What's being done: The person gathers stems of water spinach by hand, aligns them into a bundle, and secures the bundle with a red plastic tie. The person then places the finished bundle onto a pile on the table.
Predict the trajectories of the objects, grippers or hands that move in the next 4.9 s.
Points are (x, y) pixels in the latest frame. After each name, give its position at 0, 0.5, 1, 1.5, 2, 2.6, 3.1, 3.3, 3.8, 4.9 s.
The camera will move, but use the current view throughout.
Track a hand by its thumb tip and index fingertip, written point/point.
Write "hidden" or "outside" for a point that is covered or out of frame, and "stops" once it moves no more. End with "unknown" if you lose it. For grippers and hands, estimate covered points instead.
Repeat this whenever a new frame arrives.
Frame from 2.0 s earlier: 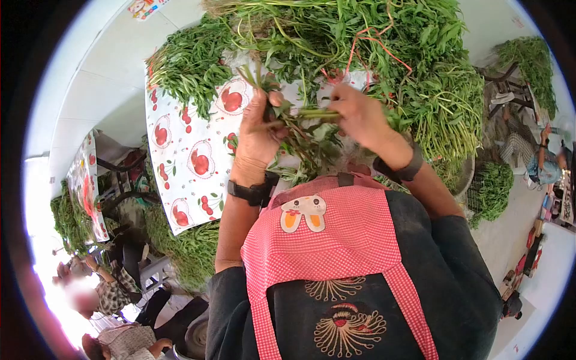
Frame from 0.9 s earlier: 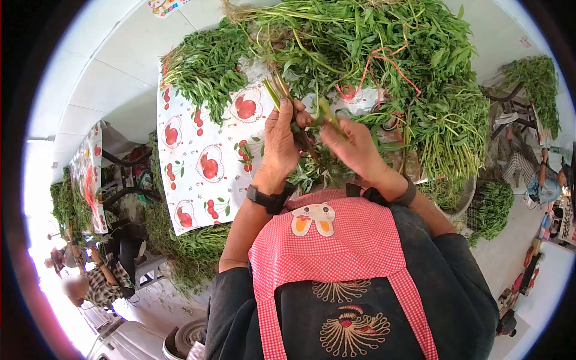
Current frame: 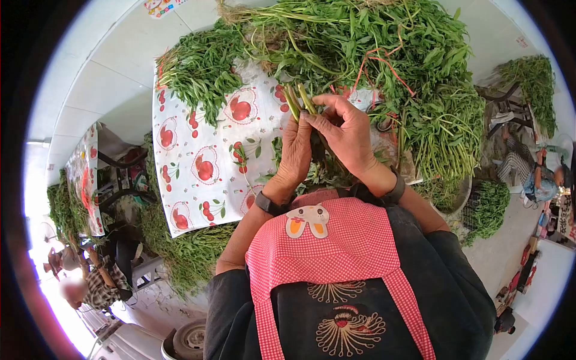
bundle of water spinach: (311, 139) (318, 147) (317, 147) (316, 147) (317, 148) (322, 149) (323, 159) (314, 157) (292, 133) (173, 156)
left hand: (303, 114)/(316, 108) (306, 116)/(318, 110) (305, 119)/(319, 112) (318, 124)/(326, 117) (328, 134)/(327, 133) (337, 138)/(336, 146) (336, 131)/(330, 151) (302, 103)/(307, 130) (268, 81)/(282, 111) (167, 134)/(170, 146)
right hand: (309, 118)/(316, 109) (314, 115)/(318, 111) (313, 116)/(312, 105) (312, 113)/(310, 98) (309, 121)/(309, 85) (307, 119)/(290, 111) (310, 112)/(285, 85) (345, 66)/(300, 54) (301, 166)/(301, 152) (359, 157)/(357, 149)

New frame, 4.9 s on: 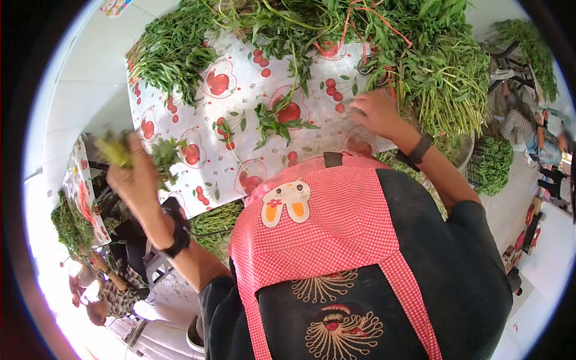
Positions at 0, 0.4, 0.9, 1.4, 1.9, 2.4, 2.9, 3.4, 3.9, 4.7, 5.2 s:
bundle of water spinach: (144, 155) (162, 147) (166, 151) (172, 157) (199, 156) (204, 156) (203, 157) (202, 153) (227, 139) (230, 144) (240, 140)
red plastic tie: hidden hidden hidden hidden hidden hidden (345, 38) (343, 56) (304, 108) (311, 101) (311, 111)
left hand: (132, 134)/(139, 145) (168, 126)/(168, 134) (172, 133)/(174, 146) (199, 127)/(194, 136) (248, 122)/(241, 128) (259, 131)/(247, 134) (259, 132)/(247, 135) (256, 128)/(245, 130) (288, 112)/(284, 109) (291, 117)/(289, 120) (301, 113)/(305, 106)
right hand: (355, 117)/(352, 108) (282, 124)/(277, 110) (267, 139)/(252, 132) (292, 154)/(282, 146) (412, 108)/(413, 106) (379, 59)/(377, 56) (352, 14)/(357, 12) (347, 63)/(346, 60) (317, 109)/(313, 108) (323, 98)/(322, 95) (319, 105)/(317, 106)

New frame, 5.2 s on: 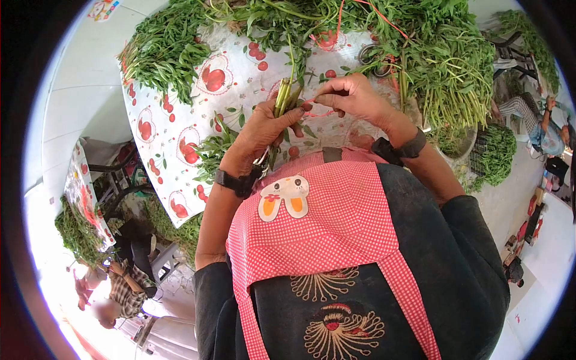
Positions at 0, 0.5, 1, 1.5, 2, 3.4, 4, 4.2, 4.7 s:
bundle of water spinach: (239, 139) (243, 143) (251, 142) (253, 141) (245, 150) (247, 151) (238, 147) stops
red plastic tie: (311, 106) (316, 113) (312, 120) (311, 111) (308, 118) (315, 134) (287, 112) (293, 114) hidden
left hand: (301, 109)/(305, 101) (313, 119)/(315, 116) (325, 134)/(314, 127) (308, 115)/(308, 120) (310, 126)/(303, 123) (313, 147)/(314, 133) (287, 116)/(292, 106) (298, 123)/(298, 110) (300, 129)/(299, 118)
right hand: (319, 100)/(317, 101) (322, 108)/(320, 104) (317, 104)/(319, 107) (315, 110)/(311, 117) (321, 122)/(326, 118) (305, 118)/(309, 110) (300, 126)/(302, 122) (299, 120)/(312, 118) (290, 104)/(293, 100)

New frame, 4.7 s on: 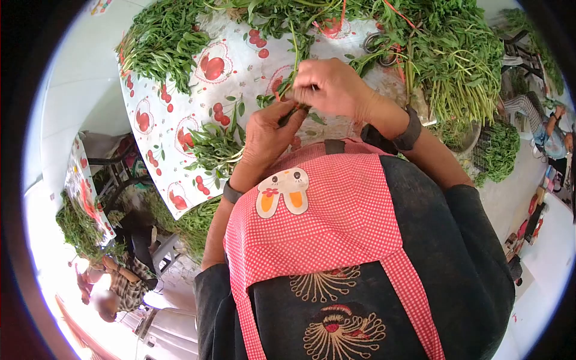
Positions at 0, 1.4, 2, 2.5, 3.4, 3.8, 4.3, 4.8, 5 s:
bundle of water spinach: (236, 139) (271, 91) (279, 97) (289, 97) (271, 68) (265, 66) (266, 66) (265, 71) (265, 71)
red plastic tie: hidden (254, 85) (264, 83) (271, 87) (295, 118) (295, 116) (290, 122) stops
left hand: (302, 118)/(301, 107) (257, 88)/(265, 69) (250, 82)/(271, 72) (255, 86)/(279, 69) (292, 125)/(295, 114) (293, 126)/(295, 115) (286, 131)/(282, 100) (287, 134)/(290, 123) (290, 134)/(292, 127)
right hand: (292, 91)/(295, 87) (304, 70)/(291, 78) (295, 85)/(306, 106) (330, 36)/(318, 61) (297, 117)/(291, 114) (298, 113)/(293, 112) (293, 122)/(293, 124) (291, 119)/(291, 121) (289, 120)/(290, 120)

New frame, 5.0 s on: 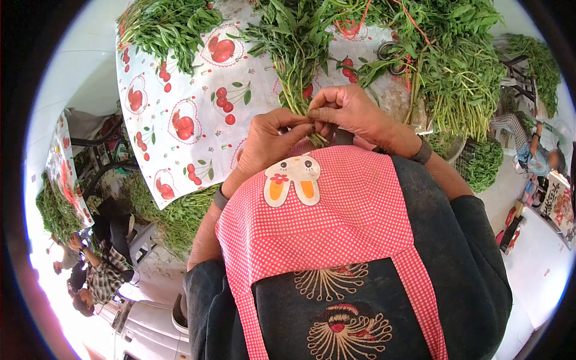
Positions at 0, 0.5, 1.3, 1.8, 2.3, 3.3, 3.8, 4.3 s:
bundle of water spinach: (292, 61) (291, 61) (292, 66) (293, 67) (292, 69) (293, 71) (293, 76) (287, 63)
red plastic tie: (311, 120) (311, 121) (316, 129) (306, 128) (312, 132) (313, 128) (313, 136) (309, 125)
left hand: (308, 129)/(310, 122) (305, 127)/(304, 123) (306, 132)/(306, 126) (308, 130)/(311, 129) (293, 136)/(295, 137) (297, 122)/(301, 121) (297, 127)/(297, 128) (290, 119)/(291, 121)
right hand: (311, 114)/(311, 115) (318, 124)/(315, 112) (325, 126)/(321, 124) (319, 133)/(309, 124) (326, 133)/(326, 127) (314, 119)/(310, 121) (314, 120)/(314, 122) (321, 109)/(315, 106)

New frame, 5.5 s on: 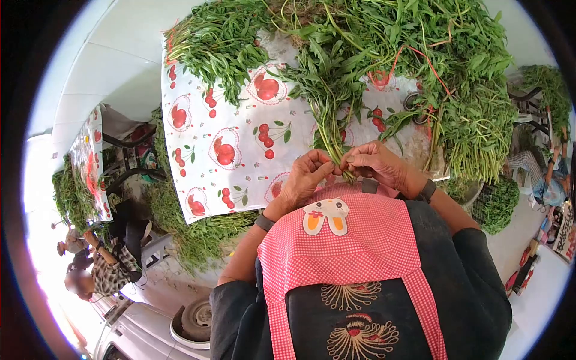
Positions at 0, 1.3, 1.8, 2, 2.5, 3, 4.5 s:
bundle of water spinach: (324, 103) (327, 111) (328, 112) stops
left hand: (331, 163)/(333, 165) (337, 168)/(342, 161) (338, 169)/(341, 165) (340, 170)/(340, 165) (337, 168)/(335, 168) (339, 169)/(336, 167) (335, 171)/(334, 169)
right hand: (351, 160)/(347, 166) (348, 166)/(345, 167) (347, 163)/(344, 163) (347, 164)/(344, 164) (347, 174)/(347, 165) (350, 172)/(348, 162) (364, 181)/(364, 175)

